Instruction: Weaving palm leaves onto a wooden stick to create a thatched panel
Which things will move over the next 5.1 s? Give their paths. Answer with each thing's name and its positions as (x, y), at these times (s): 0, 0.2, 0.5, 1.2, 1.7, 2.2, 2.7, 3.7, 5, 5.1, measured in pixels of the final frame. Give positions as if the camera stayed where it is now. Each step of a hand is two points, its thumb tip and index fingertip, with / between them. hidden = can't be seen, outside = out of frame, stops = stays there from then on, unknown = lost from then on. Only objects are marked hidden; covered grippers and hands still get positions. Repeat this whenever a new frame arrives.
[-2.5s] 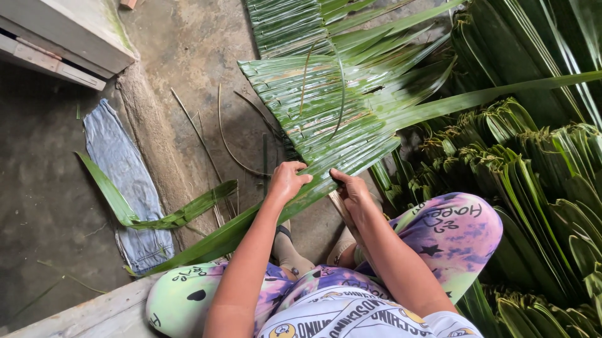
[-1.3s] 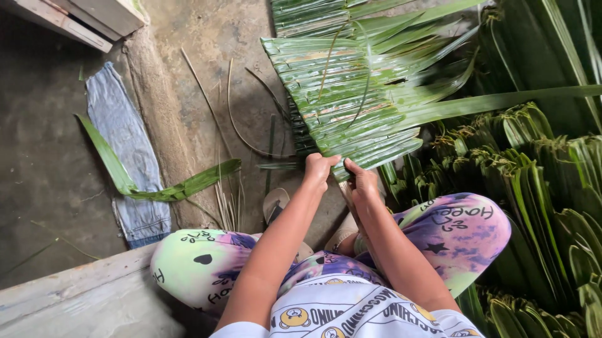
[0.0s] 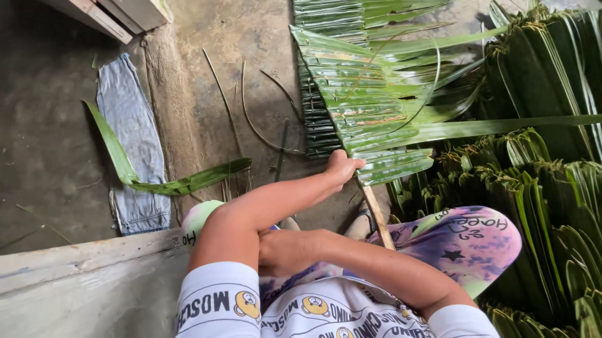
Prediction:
thatched palm panel on wooden stick: (362, 97) (362, 98) (360, 94) (353, 93) (347, 87) (358, 97) (358, 98) (356, 97) (357, 90) (356, 88)
long green palm leaves: (390, 166) (390, 167) (392, 163) (389, 156) (383, 151) (384, 159) (388, 156) (382, 159) (377, 163) (377, 163)
left hand: (369, 164)/(357, 162) (367, 164)/(356, 162) (371, 160)/(359, 157) (367, 152)/(354, 149) (362, 148)/(350, 145) (361, 155)/(350, 153) (357, 155)/(347, 153) (361, 156)/(352, 155) (350, 155)/(355, 172) (348, 153)/(352, 172)
right hand: (250, 278)/(262, 269) (243, 270)/(253, 265) (264, 232)/(270, 233) (260, 257)/(244, 247) (412, 159)/(403, 168) (396, 145)/(393, 152) (407, 137)/(403, 146) (395, 139)/(396, 147) (399, 150)/(403, 160) (400, 152)/(404, 164)

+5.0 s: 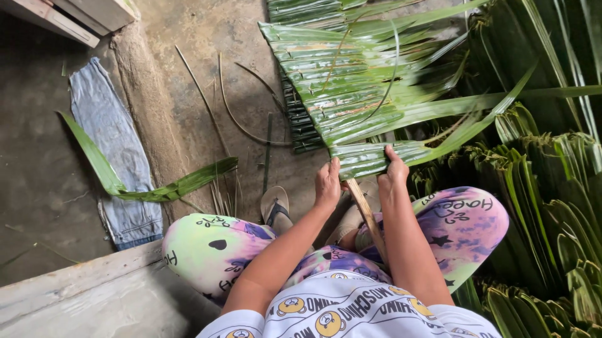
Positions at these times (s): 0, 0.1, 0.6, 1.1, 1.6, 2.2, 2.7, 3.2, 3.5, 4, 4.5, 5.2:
thatched palm panel on wooden stick: (339, 86) (338, 84) (337, 93) (334, 97) (332, 100) (332, 97) (335, 94) (334, 103) stops
long green palm leaves: (367, 160) (366, 160) (360, 157) (356, 153) (354, 152) (356, 152) (363, 149) (364, 155) (360, 155) stops
thin palm stitching strip: (393, 77) (393, 77) (393, 77) (393, 77) (393, 77) (393, 77) (393, 77) (393, 77) (393, 77) (393, 77) (367, 76) (388, 138)
left hand: (336, 157)/(343, 173) (334, 155)/(340, 174) (324, 152)/(329, 160) (316, 151)/(323, 159) (320, 152)/(327, 164) (334, 144)/(326, 150) (321, 148)/(314, 160) (202, 129)/(199, 130) (241, 194)/(239, 197) (308, 101)/(301, 95) (312, 73)/(311, 74) (325, 146)/(317, 145)
right hand: (389, 143)/(395, 152) (390, 145)/(396, 156) (383, 143)/(390, 155) (382, 130)/(386, 141) (376, 127)/(375, 136) (375, 126)/(369, 134) (346, 133)/(345, 140) (344, 143)/(347, 150) (340, 143)/(342, 152) (335, 143)/(340, 153) (334, 143)/(339, 153) (331, 143)/(335, 145)

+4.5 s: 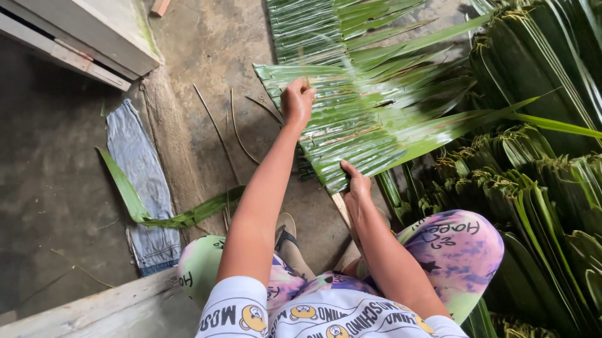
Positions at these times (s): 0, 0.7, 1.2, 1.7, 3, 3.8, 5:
thatched palm panel on wooden stick: (339, 122) (337, 121) (339, 118) (337, 119) (334, 116) (330, 111) (336, 120)
thin palm stitching strip: (348, 94) (371, 147) (370, 142) (377, 151) (319, 183) (318, 158) (322, 182)
left hand: (314, 93)/(313, 94) (329, 161)/(321, 159) (329, 167)/(325, 163) (329, 162)/(326, 160) (314, 189)/(313, 187) (322, 187)/(323, 191) (360, 186)/(356, 189)
right hand: (340, 157)/(347, 166) (337, 157)/(342, 159) (343, 155)/(346, 160) (343, 155)/(345, 160) (342, 153)/(343, 155) (344, 157)/(345, 159) (349, 171)/(352, 170)

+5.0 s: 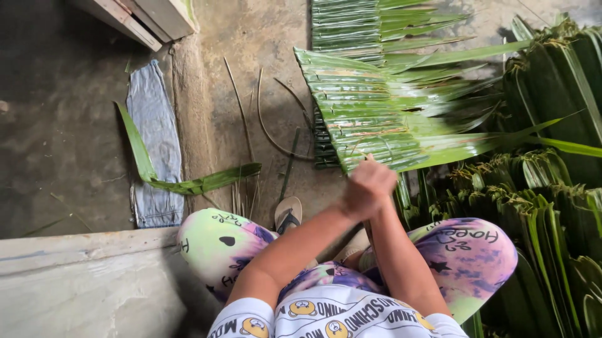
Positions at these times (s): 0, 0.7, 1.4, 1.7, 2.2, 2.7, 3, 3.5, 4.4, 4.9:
long green palm leaves: (393, 161) (394, 162) (391, 160) (391, 164) (395, 167) (394, 174) (386, 165) hidden hidden hidden
thin palm stitching strip: (362, 158) (366, 175) (378, 191) (450, 238) (582, 150) stops
left hand: (390, 173)/(385, 175) (499, 272)/(525, 229) (423, 209)/(424, 214) (433, 238)/(434, 238) (348, 143)/(336, 133) (348, 155)/(336, 141) (340, 149)/(328, 132) (331, 141)/(324, 128) (278, 151)/(278, 144) (274, 151)/(274, 144)
right hand: (370, 162)/(373, 163) (373, 153)/(375, 156) (376, 144)/(378, 156) (373, 151)/(371, 156) (400, 164)/(386, 173) (375, 239)/(369, 234) (370, 231)/(365, 226) (529, 251)/(535, 238) (544, 282)/(554, 275) (570, 245)/(581, 243)

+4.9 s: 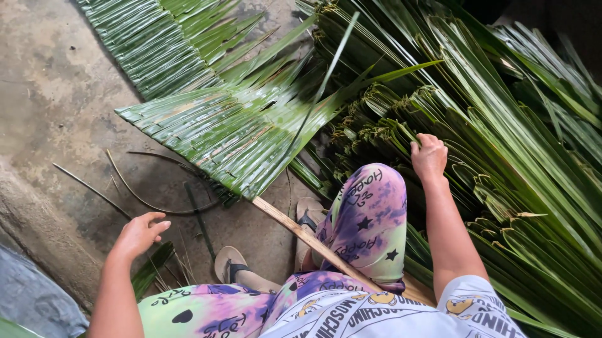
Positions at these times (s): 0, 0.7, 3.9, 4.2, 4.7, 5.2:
thatched palm panel on wooden stick: (230, 131) (230, 131) (230, 131) (230, 131) (225, 143) (220, 137)
pair of long green palm leaves: (447, 167) (451, 167) (243, 174) (275, 222) (229, 233) (239, 230)
left hand: (166, 226)/(163, 219) (166, 230)/(162, 221) (108, 288)/(83, 281) (279, 241)/(246, 203) (255, 222)/(250, 214) (258, 216)/(254, 207)
right hand: (414, 143)/(419, 138) (416, 152)/(417, 145) (371, 141)/(391, 62) (387, 136)/(377, 131) (295, 219)/(296, 215) (294, 221)/(293, 216)

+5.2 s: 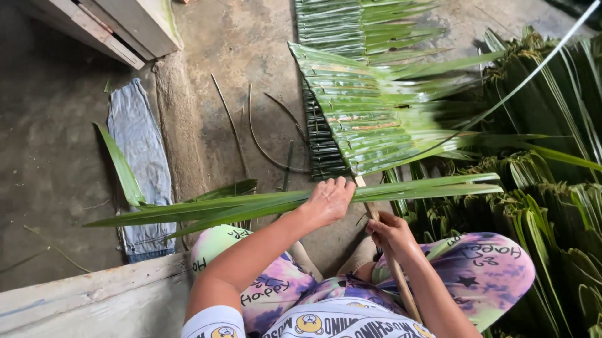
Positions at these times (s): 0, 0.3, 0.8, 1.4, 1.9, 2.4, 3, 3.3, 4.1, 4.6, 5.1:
pair of long green palm leaves: (320, 199) (326, 204) (346, 197) (349, 200) (350, 200) (348, 201) (316, 207) (315, 206) (314, 202) stops
left hand: (342, 198)/(344, 188) (349, 213)/(347, 187) (345, 196)/(342, 180) (338, 204)/(339, 187) (335, 205)/(337, 189) (338, 205)/(339, 190) (338, 197)/(336, 188) (335, 192)/(336, 184) (333, 189)/(334, 180) (337, 186)/(335, 180) (335, 188)/(327, 175)
right hand: (371, 223)/(370, 217) (385, 206)/(384, 201) (385, 198)/(381, 196) (382, 196)/(379, 193) (384, 196)/(381, 193) (378, 193)/(379, 195) (364, 188)/(370, 197) (363, 183)/(368, 191) (358, 183)/(362, 189) stops

